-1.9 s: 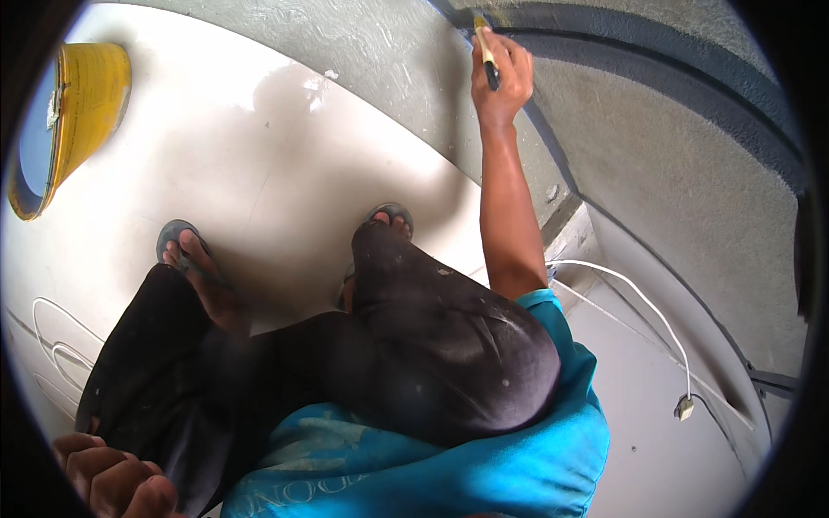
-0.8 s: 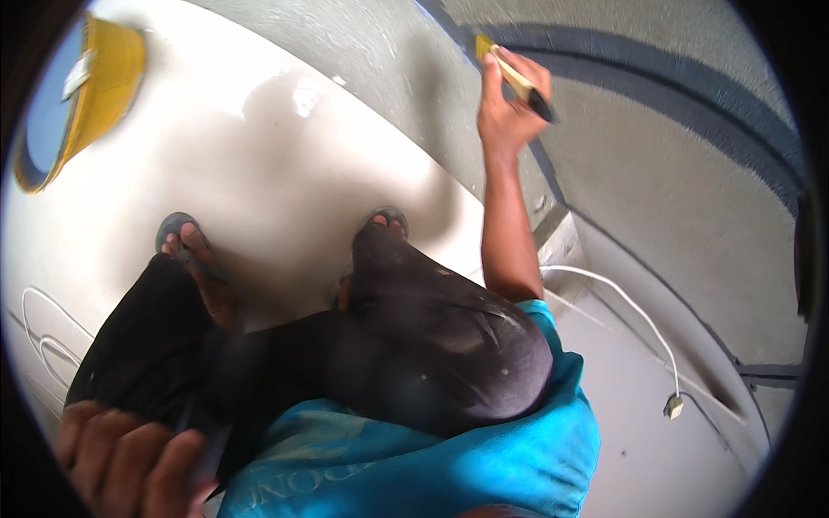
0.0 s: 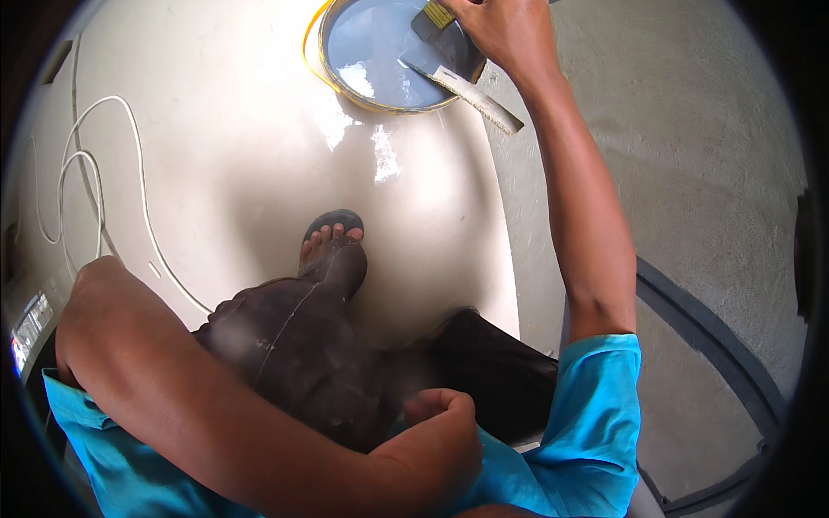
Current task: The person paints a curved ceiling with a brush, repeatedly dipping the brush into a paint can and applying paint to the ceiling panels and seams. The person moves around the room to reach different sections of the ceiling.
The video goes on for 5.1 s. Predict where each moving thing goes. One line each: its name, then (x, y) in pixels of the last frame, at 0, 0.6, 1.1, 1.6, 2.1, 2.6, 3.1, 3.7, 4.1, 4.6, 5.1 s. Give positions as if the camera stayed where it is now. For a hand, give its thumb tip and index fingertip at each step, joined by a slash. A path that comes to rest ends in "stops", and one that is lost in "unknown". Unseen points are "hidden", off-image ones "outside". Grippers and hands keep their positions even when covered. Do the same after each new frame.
paintbrush with black-tipped wooden handle: (442, 12) (449, 16) (604, 194) (598, 275) (593, 266) (565, 253) (570, 269) (567, 252) (635, 318) (652, 319) (652, 150)
left hand: (407, 459)/(408, 447) (398, 455)/(384, 443) (421, 429)/(423, 424) (468, 398)/(486, 381) (474, 397)/(492, 375) (477, 400)/(487, 376) (484, 398)/(483, 374) (479, 407)/(490, 383) (478, 413)/(489, 387) (482, 417)/(491, 398) (437, 435)/(445, 420)
right hand: outside/(476, 2) (432, 25)/(450, 25) (627, 203)/(608, 189) (595, 265)/(604, 263) (596, 259)/(605, 255) (568, 249)/(574, 242) (570, 254)/(580, 248) (567, 247)/(575, 238) (633, 295)/(645, 297) (646, 301)/(660, 303) (620, 139)/(633, 117)

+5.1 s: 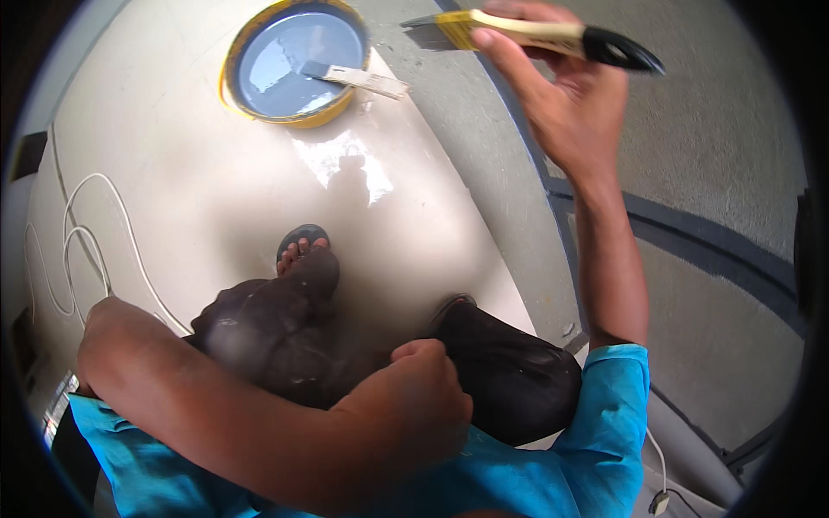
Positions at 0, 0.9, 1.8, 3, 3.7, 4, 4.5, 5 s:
paintbrush with black-tipped wooden handle: (525, 34) (309, 13) (780, 358) hidden hidden hidden (791, 313) hidden
left hand: (407, 431)/(413, 414) (380, 414)/(368, 395) (458, 253)/(446, 238) (455, 228)/(442, 216) (453, 226)/(439, 212) (458, 237)/(446, 225) (457, 261)/(449, 247) (458, 260)/(451, 248)
right hand: (477, 41)/(483, 13) (297, 25)/(315, 22) (782, 336)/(788, 335) unknown

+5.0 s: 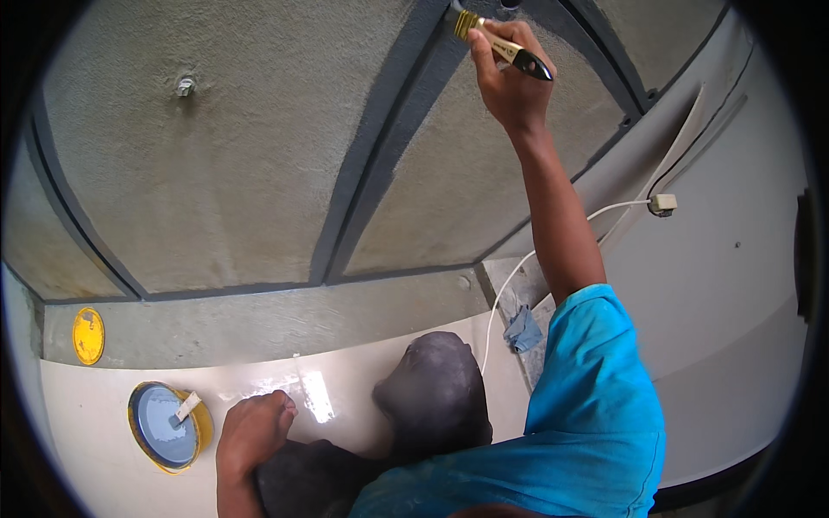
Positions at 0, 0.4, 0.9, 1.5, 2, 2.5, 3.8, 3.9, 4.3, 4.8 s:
paintbrush with black-tipped wooden handle: (495, 41) (507, 44) (405, 154) (372, 211) (345, 271) (341, 271) (318, 287) (246, 301) (148, 397) (142, 396)
left hand: (289, 414)/(284, 412) (290, 416)/(285, 415) (289, 427)/(284, 425) (300, 460)/(298, 452) (296, 483)/(288, 473) (279, 483)/(270, 481) (317, 488)/(306, 484) (354, 493)/(342, 493) (369, 501)/(360, 498) (368, 517)/(363, 501)
right hand: (477, 26)/(489, 25) (477, 33)/(488, 31) (382, 155)/(400, 151) (359, 210)/(373, 211) (339, 268)/(347, 269) (334, 273)/(339, 273) (316, 293)/(314, 284) (245, 308)/(238, 293) (143, 391)/(147, 377) (138, 390)/(140, 378)

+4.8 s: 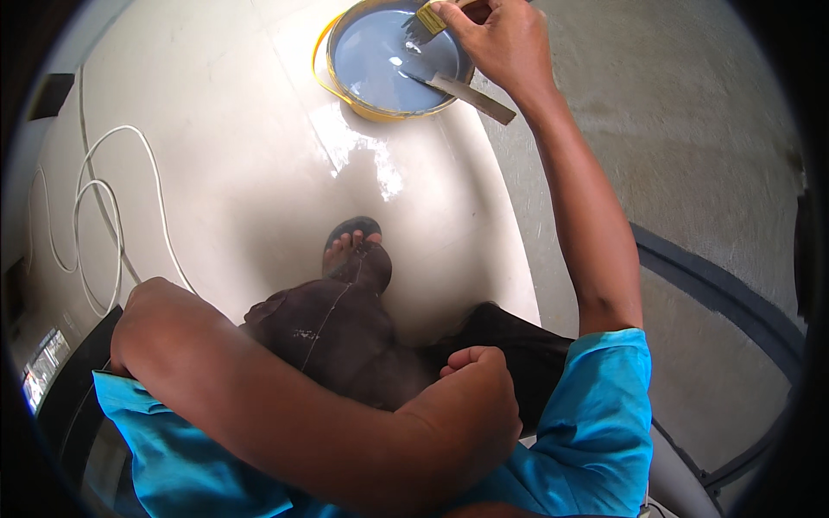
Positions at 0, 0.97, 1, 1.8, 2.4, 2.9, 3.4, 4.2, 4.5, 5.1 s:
paintbrush with black-tipped wooden handle: (435, 16) (640, 309) (634, 300) (582, 251) (598, 261) (593, 259) (590, 252) (577, 238) (581, 240) (592, 263)
left hand: (448, 430)/(457, 407) (484, 375)/(508, 361) (490, 377)/(513, 362) (523, 345)/(520, 324) (525, 334)/(524, 315) (530, 338)/(519, 320) (521, 343)/(513, 320) (508, 343)/(511, 318) (500, 343)/(508, 320) (517, 345)/(520, 327)
right hand: (450, 10)/(464, 12) (636, 300)/(644, 297) (628, 292)/(636, 290) (579, 246)/(585, 240) (597, 250)/(606, 246) (591, 247)/(602, 240) (587, 242)/(598, 235) (578, 234)/(588, 223) (582, 234)/(592, 225) (589, 255)/(598, 249)

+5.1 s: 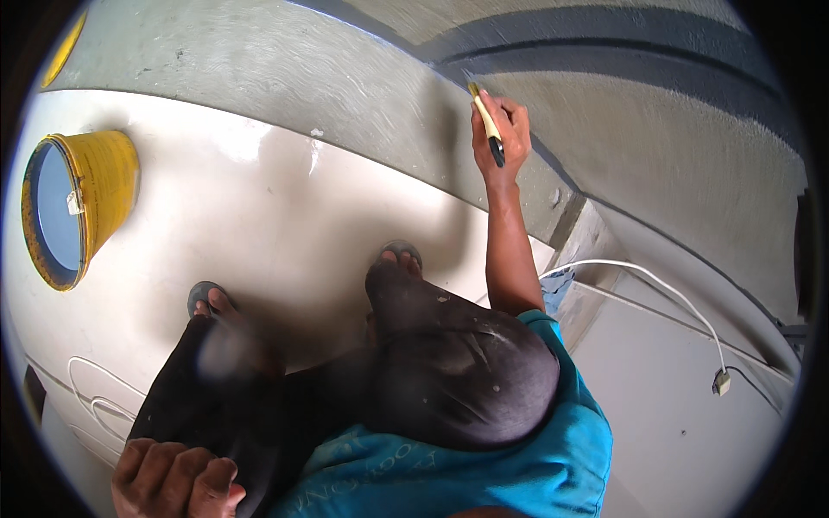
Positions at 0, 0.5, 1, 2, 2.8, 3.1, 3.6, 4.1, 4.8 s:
paintbrush with black-tipped wooden handle: (486, 117) (554, 141) (557, 98) (494, 118) (531, 111) (490, 117) (618, 111) (648, 116) (647, 136)
left hand: (231, 485)/(223, 463) (250, 481)/(239, 453) (258, 491)/(239, 465) (243, 488)/(229, 464) (251, 490)/(232, 467) (258, 496)/(237, 468) (257, 497)/(238, 470) (252, 498)/(240, 473) (248, 500)/(239, 479)
right hand: (476, 107)/(481, 93) (529, 121)/(545, 119) (534, 87)/(547, 86) (484, 107)/(492, 95) (520, 98)/(534, 92) (477, 109)/(484, 97) (598, 95)/(618, 90) (625, 98)/(643, 95) (624, 117)/(646, 111)

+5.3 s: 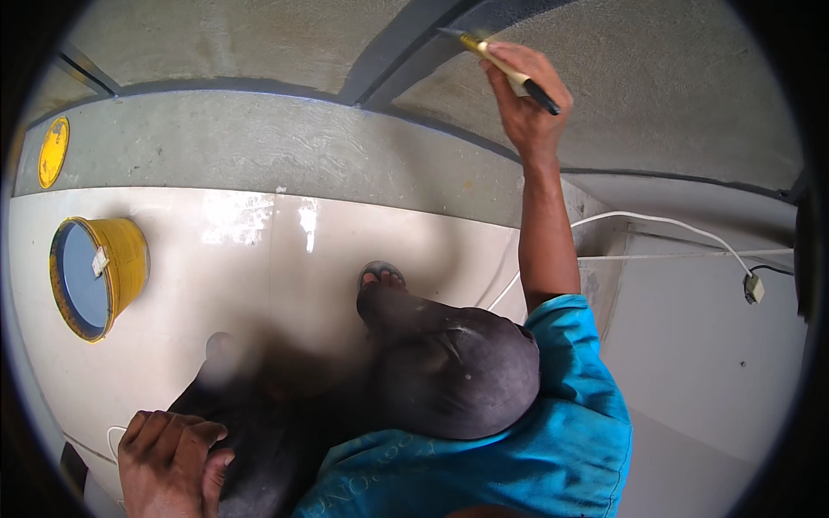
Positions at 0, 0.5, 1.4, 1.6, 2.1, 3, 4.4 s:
paintbrush with black-tipped wooden handle: (500, 66) (539, 49) (695, 38) (552, 46) (603, 35) hidden hidden
left hand: (219, 453)/(213, 434) (218, 448)/(214, 428) (203, 391)/(194, 379) (203, 398)/(194, 386) (204, 387)/(195, 376) (223, 297)/(215, 288) (212, 266)/(208, 264)
right hand: (488, 66)/(492, 54) (519, 62)/(518, 42) (668, 29)/(690, 17) (539, 59)/(543, 39) (591, 51)/(587, 31) unknown

